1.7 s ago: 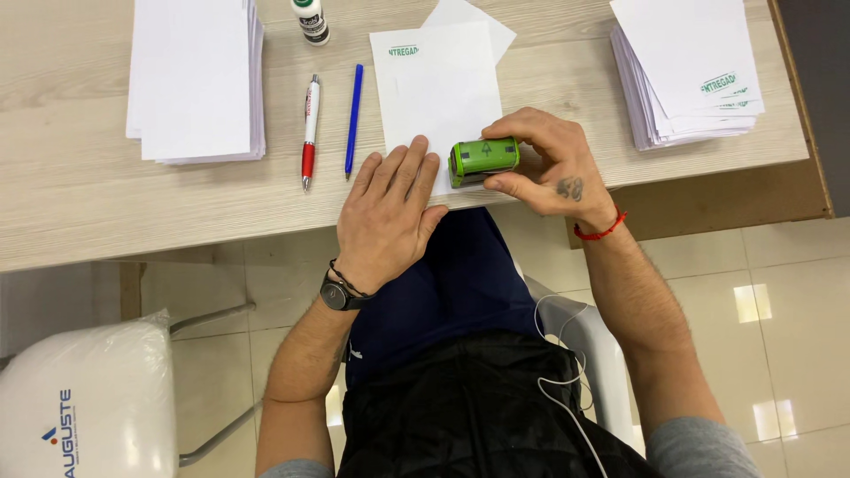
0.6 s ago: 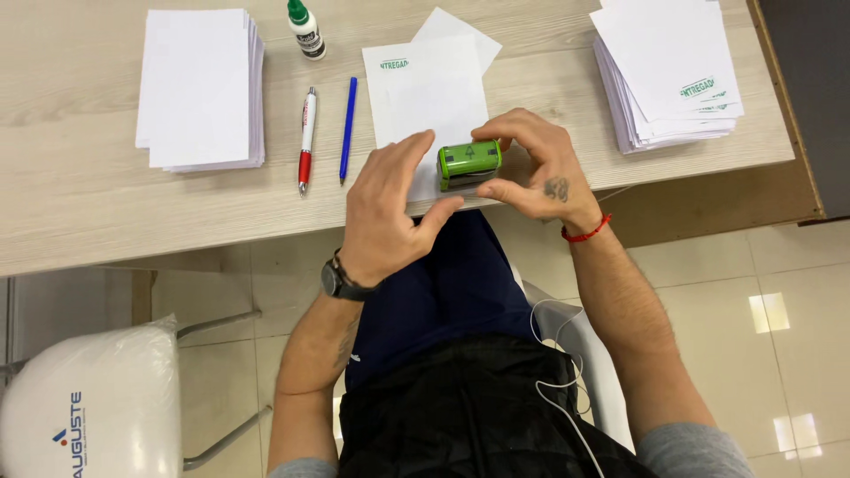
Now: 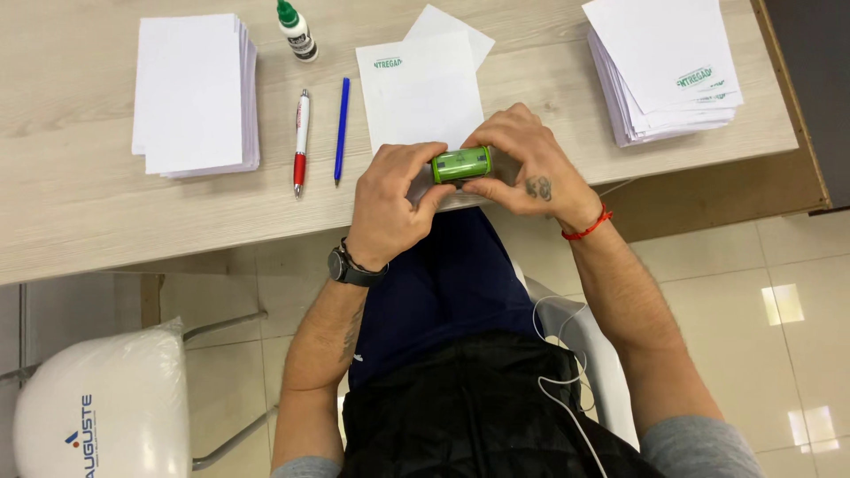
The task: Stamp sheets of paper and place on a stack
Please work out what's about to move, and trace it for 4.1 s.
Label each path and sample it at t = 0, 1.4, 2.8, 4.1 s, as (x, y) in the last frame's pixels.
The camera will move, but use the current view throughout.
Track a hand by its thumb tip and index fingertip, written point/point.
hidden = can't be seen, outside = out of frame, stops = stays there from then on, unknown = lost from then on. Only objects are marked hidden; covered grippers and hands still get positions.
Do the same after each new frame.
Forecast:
green and black self-inking stamp: (461, 166) (464, 165) (441, 9) (410, 40)
small white paper sheet: (433, 130) (433, 130) (433, 130) (450, 159)
left hand: (456, 186)/(445, 145) (454, 187)/(447, 148) (440, 206)/(403, 186) (443, 218)/(398, 164)
right hand: (458, 189)/(462, 150) (465, 190)/(465, 153) (444, 46)/(453, 8) (440, 218)/(431, 206)

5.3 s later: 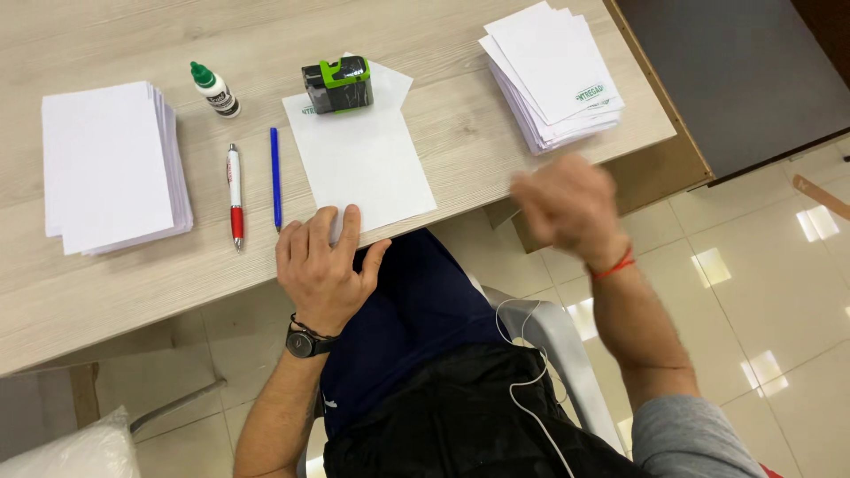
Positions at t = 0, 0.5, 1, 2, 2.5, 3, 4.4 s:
green and black self-inking stamp: (337, 85) (337, 85) (337, 85) (337, 85) (337, 85) (337, 85) (425, 96)
small white paper sheet: (114, 170) (114, 170) (114, 170) (144, 152) (154, 103) (375, 166) (382, 162)
right hand: (513, 184)/(509, 180) (343, 258)/(355, 258) (200, 209)/(180, 200) (192, 214)/(179, 192) (201, 86)/(175, 105) (438, 179)/(420, 184) (424, 103)/(426, 61)

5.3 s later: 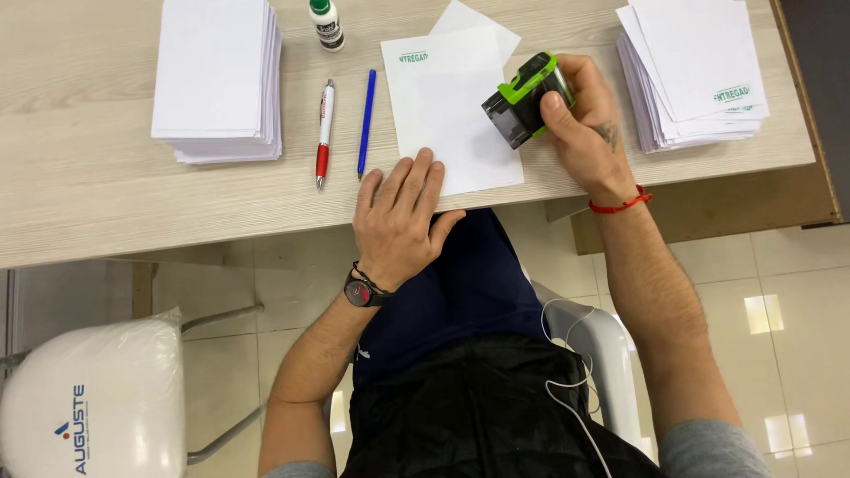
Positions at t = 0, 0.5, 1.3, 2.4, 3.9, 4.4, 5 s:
green and black self-inking stamp: (527, 101) (525, 107) (505, 145) (498, 155) stops
left hand: (466, 211)/(439, 164) (467, 211)/(436, 164) (467, 212)/(442, 168) (468, 211)/(444, 167) (468, 211)/(444, 167) (466, 217)/(433, 166) (467, 198)/(435, 120)
right hand: (550, 94)/(543, 65) (549, 101)/(538, 74) (500, 172)/(506, 119) (496, 175)/(497, 130) (495, 176)/(495, 129) (605, 113)/(538, 85) (606, 96)/(536, 91)

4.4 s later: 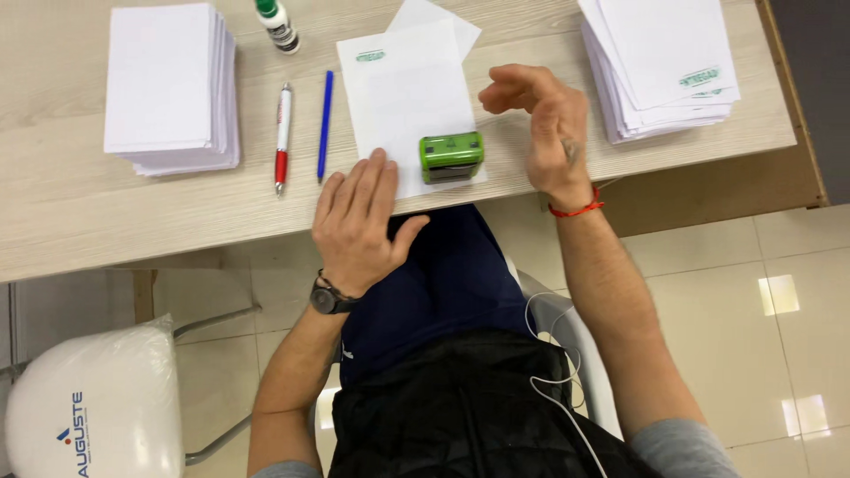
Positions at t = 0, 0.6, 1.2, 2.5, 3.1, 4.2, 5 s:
left hand: (429, 216)/(393, 164) (429, 197)/(388, 119) (440, 198)/(397, 122) (442, 198)/(401, 122) (443, 198)/(402, 122) (453, 214)/(404, 123) (443, 175)/(429, 141)
right hand: (549, 104)/(491, 76) (552, 86)/(489, 83) (453, 173)/(447, 128) (454, 171)/(448, 130) (454, 169)/(447, 127) (454, 170)/(447, 125) (446, 181)/(449, 140)

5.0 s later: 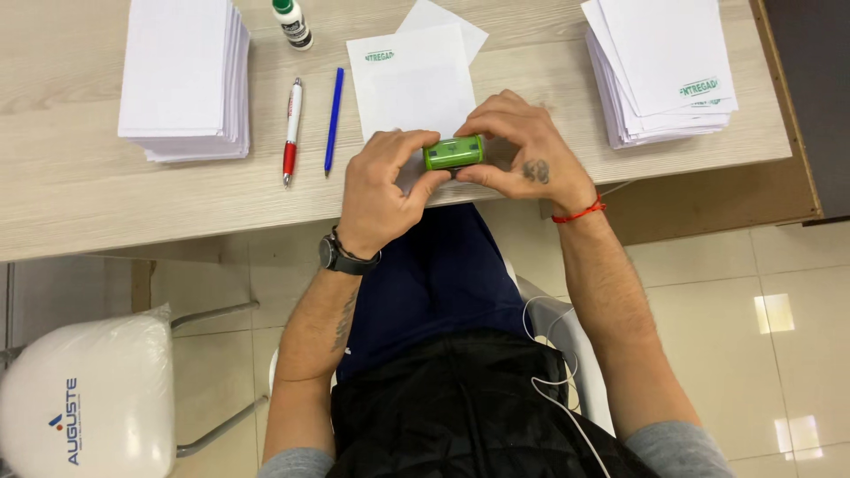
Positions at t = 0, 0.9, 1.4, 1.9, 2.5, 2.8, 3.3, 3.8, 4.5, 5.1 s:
green and black self-inking stamp: (453, 154) (453, 151) (455, 150) (455, 151) (438, 4) (439, 13) (416, 15) stops
small white paper sheet: (430, 122) (430, 122) (430, 122) (430, 122) (430, 122) (430, 122) (430, 122) (478, 153) (678, 47) (687, 42)
left hand: (449, 172)/(437, 138) (449, 171)/(441, 132) (450, 170)/(441, 130) (452, 171)/(441, 131) (427, 200)/(390, 181) (430, 202)/(384, 186) (434, 205)/(386, 186) (424, 211)/(384, 192) (443, 222)/(374, 205) (402, 202)/(386, 211)
right hand: (453, 178)/(457, 137) (453, 175)/(455, 138) (451, 173)/(453, 137) (453, 172)/(453, 136) (446, 42)/(451, 2) (449, 37)/(461, 24) (446, 106)/(450, 103) (521, 171)/(526, 187) (657, 88)/(664, 86) (473, 209)/(491, 217)

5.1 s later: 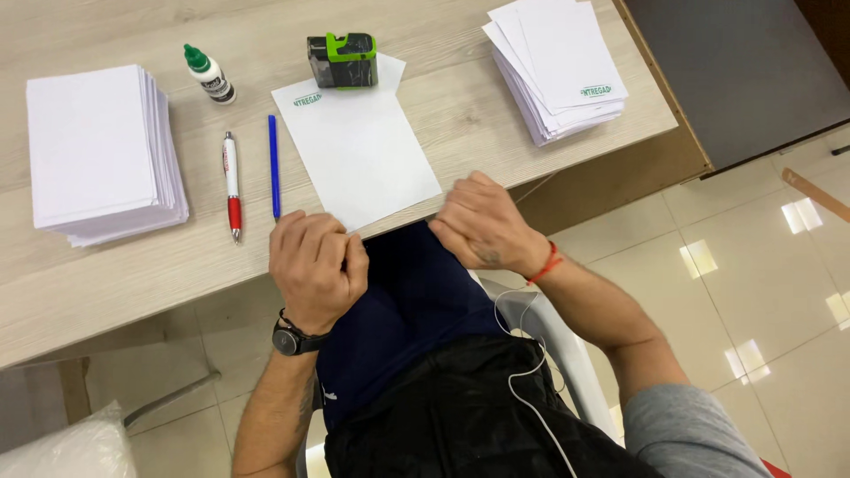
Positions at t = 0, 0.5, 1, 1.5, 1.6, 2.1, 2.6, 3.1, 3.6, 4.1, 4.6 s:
green and black self-inking stamp: (343, 61) (343, 61) (343, 61) (343, 61) (343, 61) (343, 61) (343, 61) (356, 61) (372, 50) (416, 122) (408, 174)
small white paper sheet: (90, 146) (90, 146) (105, 156) (101, 163) (105, 115) (362, 129) (376, 157) (381, 156) stops
left hand: (362, 234)/(347, 246) (390, 219)/(375, 204) (388, 219)/(372, 200) (389, 220)/(371, 193) (392, 225)/(370, 192) (400, 234)/(361, 200) (401, 236)/(353, 201) (402, 233)/(357, 192) (396, 238)/(368, 188) (396, 245)/(368, 186) (394, 245)/(370, 187)
right hand: (432, 227)/(448, 231) (270, 221)/(264, 212) (197, 161)/(182, 178) (127, 137)/(136, 136) (126, 99)/(130, 104) (439, 141)/(429, 157) (442, 159)/(423, 141) (365, 66)/(379, 49) (383, 36)/(390, 30) (434, 133)/(441, 89) (418, 189)/(409, 147)

